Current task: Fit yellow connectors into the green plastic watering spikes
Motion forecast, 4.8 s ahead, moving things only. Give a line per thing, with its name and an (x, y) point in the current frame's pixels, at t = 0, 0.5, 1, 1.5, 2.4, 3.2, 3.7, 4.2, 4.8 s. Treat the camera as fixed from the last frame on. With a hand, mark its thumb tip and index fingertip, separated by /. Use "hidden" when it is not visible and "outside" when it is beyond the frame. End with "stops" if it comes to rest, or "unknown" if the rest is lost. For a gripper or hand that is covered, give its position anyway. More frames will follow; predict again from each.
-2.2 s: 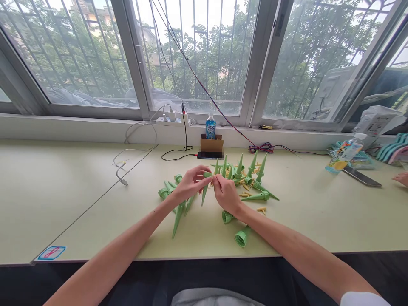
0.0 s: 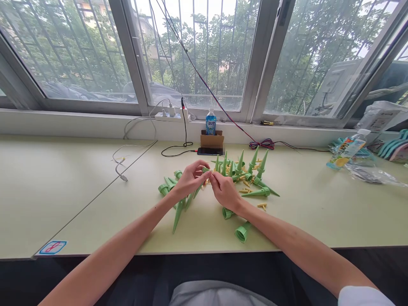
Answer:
green plastic watering spike: (201, 183) (200, 183) (201, 182) (201, 181) (201, 181) (202, 177) (204, 174) (201, 174) (199, 182)

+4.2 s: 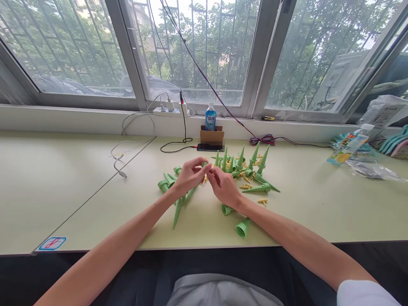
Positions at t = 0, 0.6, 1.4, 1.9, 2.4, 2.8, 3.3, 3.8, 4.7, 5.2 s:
green plastic watering spike: (201, 170) (199, 179) stops
small yellow connector: (210, 167) (208, 173) stops

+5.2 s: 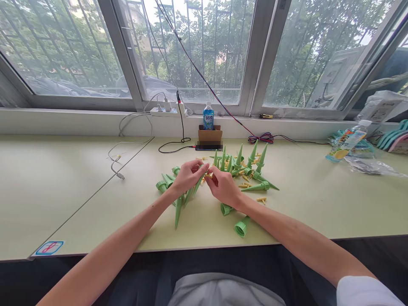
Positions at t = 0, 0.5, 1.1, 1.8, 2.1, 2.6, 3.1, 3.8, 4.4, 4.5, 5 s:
right hand: (207, 178)/(207, 178) (207, 178)/(207, 178) (208, 175)/(210, 180) (207, 175)/(208, 180) (207, 175)/(209, 181) (208, 176)/(209, 181) (209, 174)/(211, 181) (208, 172)/(209, 178) (207, 173)/(209, 177) (207, 173)/(210, 178) (208, 174)/(215, 182)

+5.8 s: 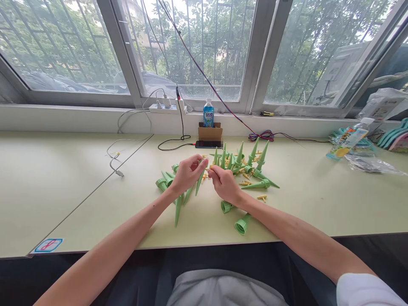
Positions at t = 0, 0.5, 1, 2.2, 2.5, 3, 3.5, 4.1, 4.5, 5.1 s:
left hand: (208, 161)/(204, 168) (208, 161)/(205, 167) (209, 164)/(205, 168) (209, 164)/(206, 166) (208, 164)/(206, 167) (209, 164)/(206, 168) (210, 164)/(207, 168) (210, 164)/(207, 169) (210, 164)/(207, 169) (212, 171)/(208, 169)

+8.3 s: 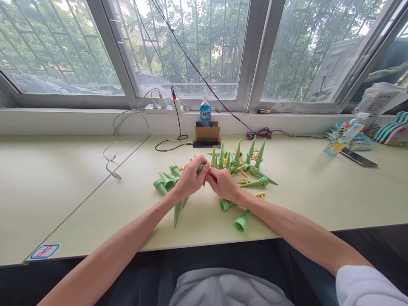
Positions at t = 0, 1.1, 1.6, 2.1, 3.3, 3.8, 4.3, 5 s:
green plastic watering spike: (200, 170) (200, 175) (199, 176) (201, 180) (203, 168) (208, 162) stops
small yellow connector: hidden (205, 172) (205, 172) (207, 172) (211, 164) (214, 164) (213, 162) (211, 165)
left hand: (210, 165)/(208, 170) (207, 159)/(212, 169) (202, 156)/(212, 168) (209, 163)/(211, 169) (207, 159)/(210, 157) (214, 169)/(215, 163) (211, 168)/(214, 164) (211, 167)/(211, 169)
right hand: (206, 174)/(206, 183) (201, 177)/(208, 184) (199, 178)/(208, 184) (200, 176)/(210, 183) (213, 162)/(218, 175) (219, 157)/(220, 173) (214, 159)/(215, 173) (212, 163)/(214, 172)

